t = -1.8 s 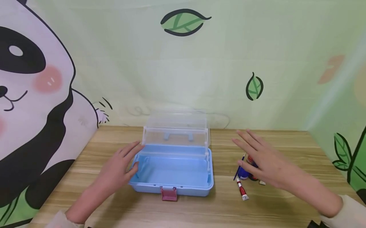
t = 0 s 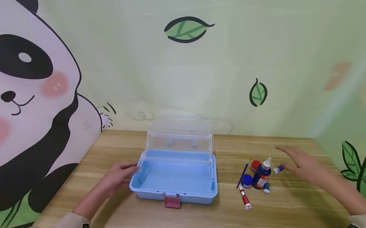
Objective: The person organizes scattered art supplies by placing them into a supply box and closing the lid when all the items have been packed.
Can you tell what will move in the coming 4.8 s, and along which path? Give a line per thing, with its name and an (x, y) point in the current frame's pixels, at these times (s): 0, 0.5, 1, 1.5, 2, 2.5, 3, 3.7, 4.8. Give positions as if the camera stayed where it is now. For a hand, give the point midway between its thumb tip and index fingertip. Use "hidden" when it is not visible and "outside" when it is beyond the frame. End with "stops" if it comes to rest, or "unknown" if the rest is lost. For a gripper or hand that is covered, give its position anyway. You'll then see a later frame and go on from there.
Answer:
purple paint tube: (278, 169) (278, 169) (278, 171) (284, 177) (281, 175) (277, 164) (282, 153) (277, 143) (247, 142)
right hand: (266, 152) (268, 161) (269, 168) (270, 172) (269, 172) (265, 161) (267, 153) (264, 143) (237, 143)

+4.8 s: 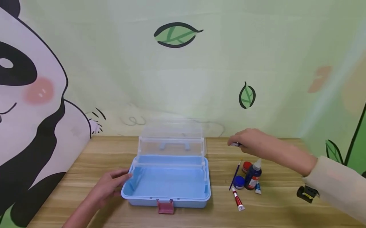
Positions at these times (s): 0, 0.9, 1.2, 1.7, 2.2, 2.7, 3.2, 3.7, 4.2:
purple paint tube: (237, 144) (218, 143) (209, 143) (196, 147) (190, 150) (187, 150) (188, 159) stops
right hand: (228, 145) (212, 143) (204, 143) (192, 147) (186, 149) (183, 149) (181, 146) (197, 139) (222, 144)

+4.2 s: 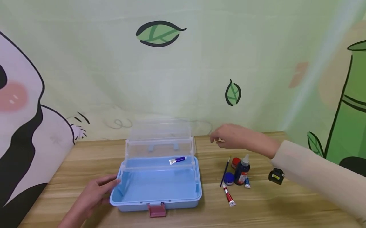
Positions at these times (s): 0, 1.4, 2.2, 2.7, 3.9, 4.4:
blue paint tube: (247, 182) (247, 182) (253, 183) hidden (257, 168) (258, 155)
right hand: (211, 142) (244, 172) (239, 169) unknown

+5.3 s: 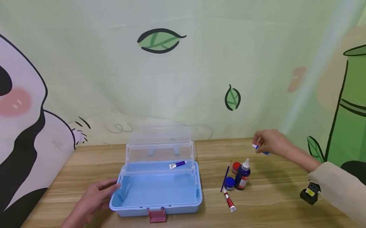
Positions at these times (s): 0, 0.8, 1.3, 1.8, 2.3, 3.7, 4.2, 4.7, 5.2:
blue paint tube: (261, 150) (242, 138) (226, 139) (209, 140) (198, 139) (180, 149) (176, 148) (169, 158) (169, 158)
right hand: (247, 146) (229, 135) (215, 136) (200, 138) (190, 137) (178, 146) (173, 145) (183, 139) (205, 156)

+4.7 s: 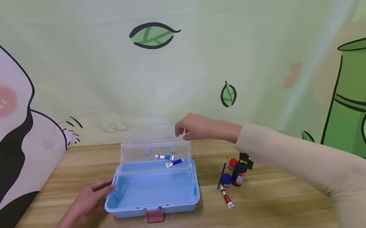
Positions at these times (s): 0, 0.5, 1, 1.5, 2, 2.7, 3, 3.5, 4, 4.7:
red paint tube: (227, 199) (227, 199) (227, 199) (225, 194) (221, 197) (220, 197) (221, 198) (214, 177) (197, 157) (187, 153)
right hand: (179, 137) (201, 154) (217, 190) (219, 191) (216, 190) (215, 190) (217, 192) (213, 171) (197, 156) (186, 152)

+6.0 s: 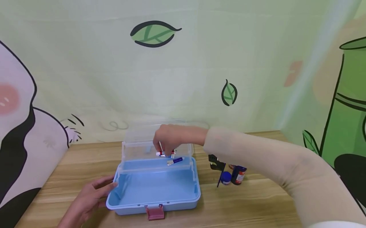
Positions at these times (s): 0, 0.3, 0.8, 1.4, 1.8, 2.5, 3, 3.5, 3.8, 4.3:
red paint tube: (165, 153) (163, 150) (160, 148) (158, 151) (159, 163) stops
right hand: (163, 150) (162, 148) (158, 147) (156, 150) (157, 149) (197, 138) (234, 152) (228, 161) (227, 161) unknown

